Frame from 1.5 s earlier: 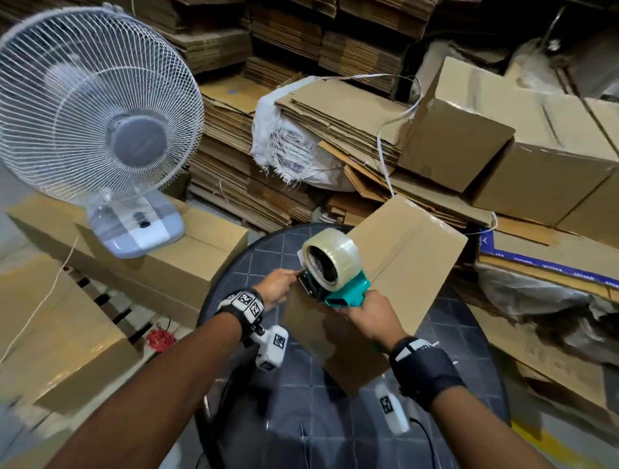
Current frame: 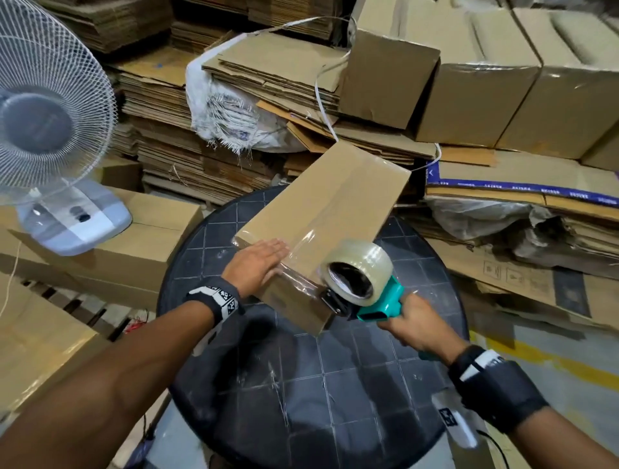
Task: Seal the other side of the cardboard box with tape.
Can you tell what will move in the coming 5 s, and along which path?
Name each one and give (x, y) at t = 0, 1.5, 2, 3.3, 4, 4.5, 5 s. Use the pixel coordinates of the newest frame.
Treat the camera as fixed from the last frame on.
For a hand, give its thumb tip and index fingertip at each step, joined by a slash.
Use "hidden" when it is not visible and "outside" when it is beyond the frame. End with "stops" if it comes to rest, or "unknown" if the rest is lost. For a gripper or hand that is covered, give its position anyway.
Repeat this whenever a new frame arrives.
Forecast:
brown cardboard box: (324, 227) (334, 224) (332, 218) (314, 214) stops
teal tape dispenser with tape roll: (363, 285) (393, 342) (386, 343) (372, 324) stops
left hand: (280, 271)/(287, 248) (315, 297)/(322, 256) (327, 309)/(324, 256) (290, 271)/(311, 235) (277, 263)/(284, 233) (275, 260)/(279, 228) (275, 260)/(284, 218)
right hand: (377, 322)/(384, 320) (373, 355)/(374, 360) (385, 307)/(397, 309) (293, 272)/(321, 260) (307, 277)/(326, 263) (293, 248)/(313, 241) (294, 252)/(318, 239)

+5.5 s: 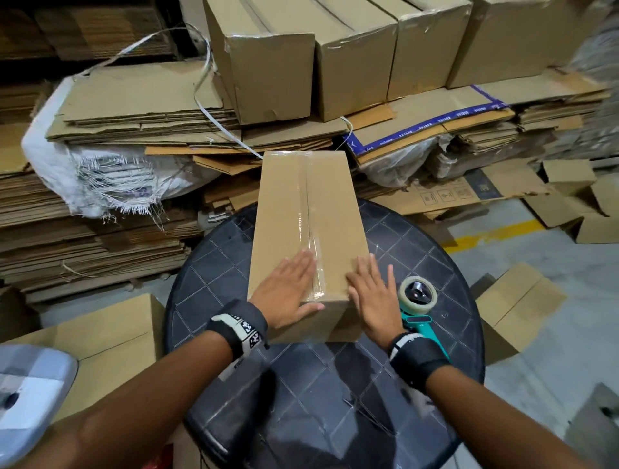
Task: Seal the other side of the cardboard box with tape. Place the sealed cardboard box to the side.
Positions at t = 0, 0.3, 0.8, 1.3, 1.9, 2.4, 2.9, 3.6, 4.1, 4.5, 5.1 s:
brown cardboard box: (308, 237) (307, 235) (308, 235) (310, 230) (312, 232) (312, 237) (379, 235) outside outside outside outside
left hand: (324, 304)/(313, 257) (326, 301)/(323, 261) (303, 303)/(299, 265) (251, 273)/(249, 264) (270, 279)/(252, 281) (204, 259)/(210, 264) (337, 200)/(340, 207) outside outside outside outside
right hand: (347, 283)/(344, 276) (339, 299)/(345, 279) (328, 290)/(342, 277) (363, 268)/(358, 267) (362, 278)/(373, 276) (413, 262)/(406, 277) (463, 186)/(450, 195) outside outside outside outside

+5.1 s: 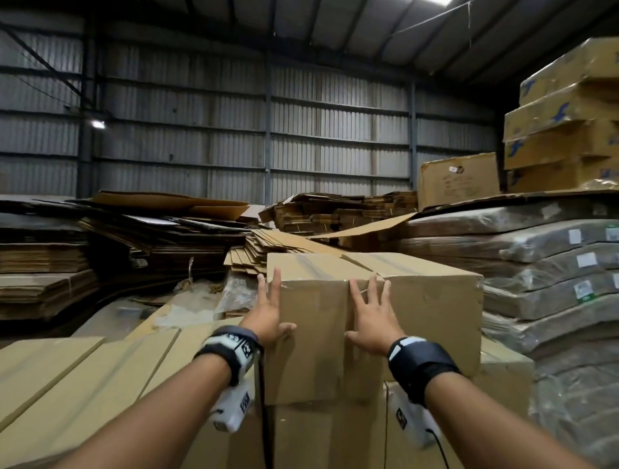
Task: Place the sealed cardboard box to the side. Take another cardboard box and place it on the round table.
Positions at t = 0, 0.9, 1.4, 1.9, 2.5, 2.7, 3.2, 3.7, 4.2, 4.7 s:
brown cardboard box: (319, 324) (298, 326) stops
left hand: (293, 323)/(275, 265) outside unknown

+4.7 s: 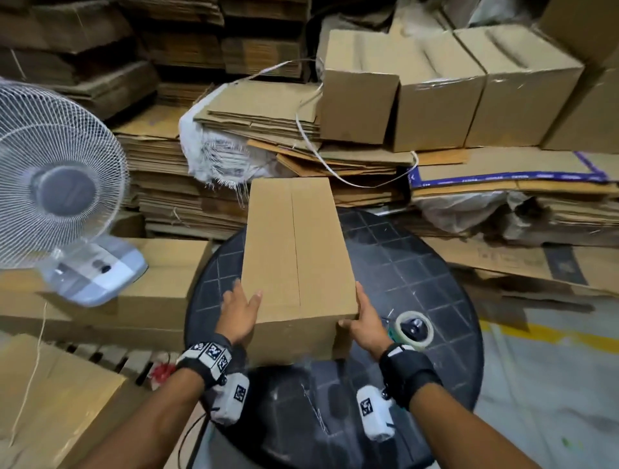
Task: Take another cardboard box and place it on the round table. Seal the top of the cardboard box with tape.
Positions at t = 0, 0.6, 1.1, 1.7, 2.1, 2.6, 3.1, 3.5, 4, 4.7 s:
teal tape dispenser with tape roll: (410, 332) (403, 342) (434, 333) (464, 287) (439, 258) (423, 235) (395, 234) (368, 218) (358, 209) (314, 207)
brown cardboard box: (298, 266) (366, 244) (358, 244) (313, 259) (316, 273) (356, 292) (363, 296) stops
left hand: (259, 294)/(239, 282) (356, 305)/(348, 268) (369, 292)/(355, 262) (389, 262)/(373, 254) (256, 233)/(246, 217) (299, 253)/(288, 235) (346, 235)/(354, 234) (340, 242)/(359, 248) (315, 246)/(323, 240) (275, 227)/(276, 230)
right hand: (342, 326)/(345, 284) (390, 366)/(397, 373) (428, 350)/(435, 351) (443, 300)/(440, 300) (411, 275)/(416, 282) (414, 270)/(416, 264) (399, 269)/(400, 270) (367, 253)/(370, 255) (352, 242)/(353, 239) (311, 235)/(313, 232)

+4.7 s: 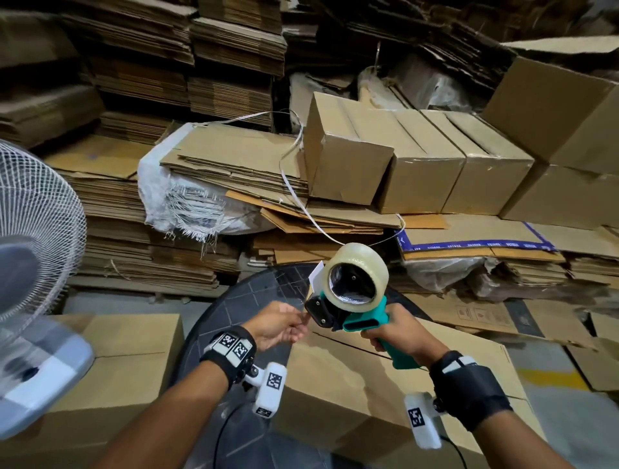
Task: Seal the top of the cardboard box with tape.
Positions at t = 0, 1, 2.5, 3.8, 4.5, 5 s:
teal tape dispenser with tape roll: (353, 295) (332, 316) (381, 333) (476, 370) (441, 351) (484, 362)
brown cardboard box: (392, 387) (392, 387) (402, 383) (385, 378) (351, 358) (342, 356)
left hand: (307, 319)/(307, 321) (296, 325)/(288, 324) (339, 350)/(319, 317) (410, 393)/(378, 349) (428, 384)/(397, 344) (428, 381)/(394, 339)
right hand: (365, 336)/(364, 332) (343, 338)/(351, 333) (397, 357)/(401, 350) (496, 391)/(492, 378) (450, 374)/(455, 365) (503, 391)/(503, 384)

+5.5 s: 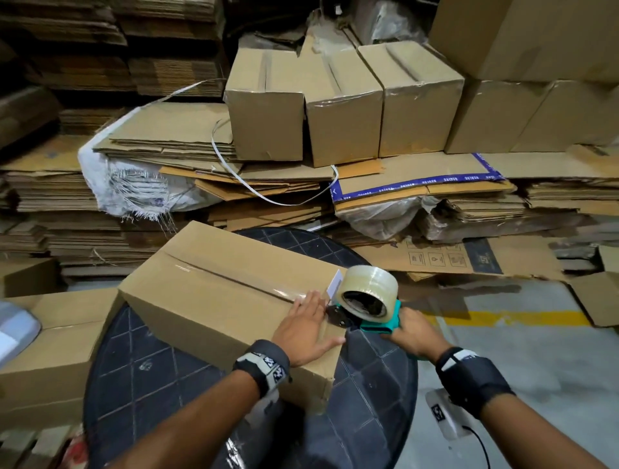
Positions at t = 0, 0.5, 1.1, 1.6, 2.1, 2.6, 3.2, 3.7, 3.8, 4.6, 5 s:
teal tape dispenser with tape roll: (368, 301) (349, 302) (380, 328) (363, 341) (374, 357) (385, 366) (378, 359) stops
brown cardboard box: (237, 305) (231, 299) (242, 297) (242, 294) (245, 290) (234, 296) (209, 294) (199, 295) stops
left hand: (346, 336)/(324, 294) (325, 341)/(325, 302) (319, 337)/(316, 297) (317, 338)/(315, 298) (317, 337)/(315, 299) (319, 334)/(308, 300) (300, 319)/(300, 296) (277, 324)/(280, 297) (278, 327)/(280, 297) (278, 331)/(278, 298) (279, 332)/(279, 298)
right hand: (377, 332)/(384, 332) (366, 339)/(373, 340) (392, 364)/(398, 366) (387, 367)/(397, 368) (395, 391)/(398, 394) (364, 376)/(371, 390) (335, 305)/(319, 313) (327, 306)/(322, 326) (322, 309)/(319, 324) (321, 300)/(324, 319) (308, 297)/(316, 325)

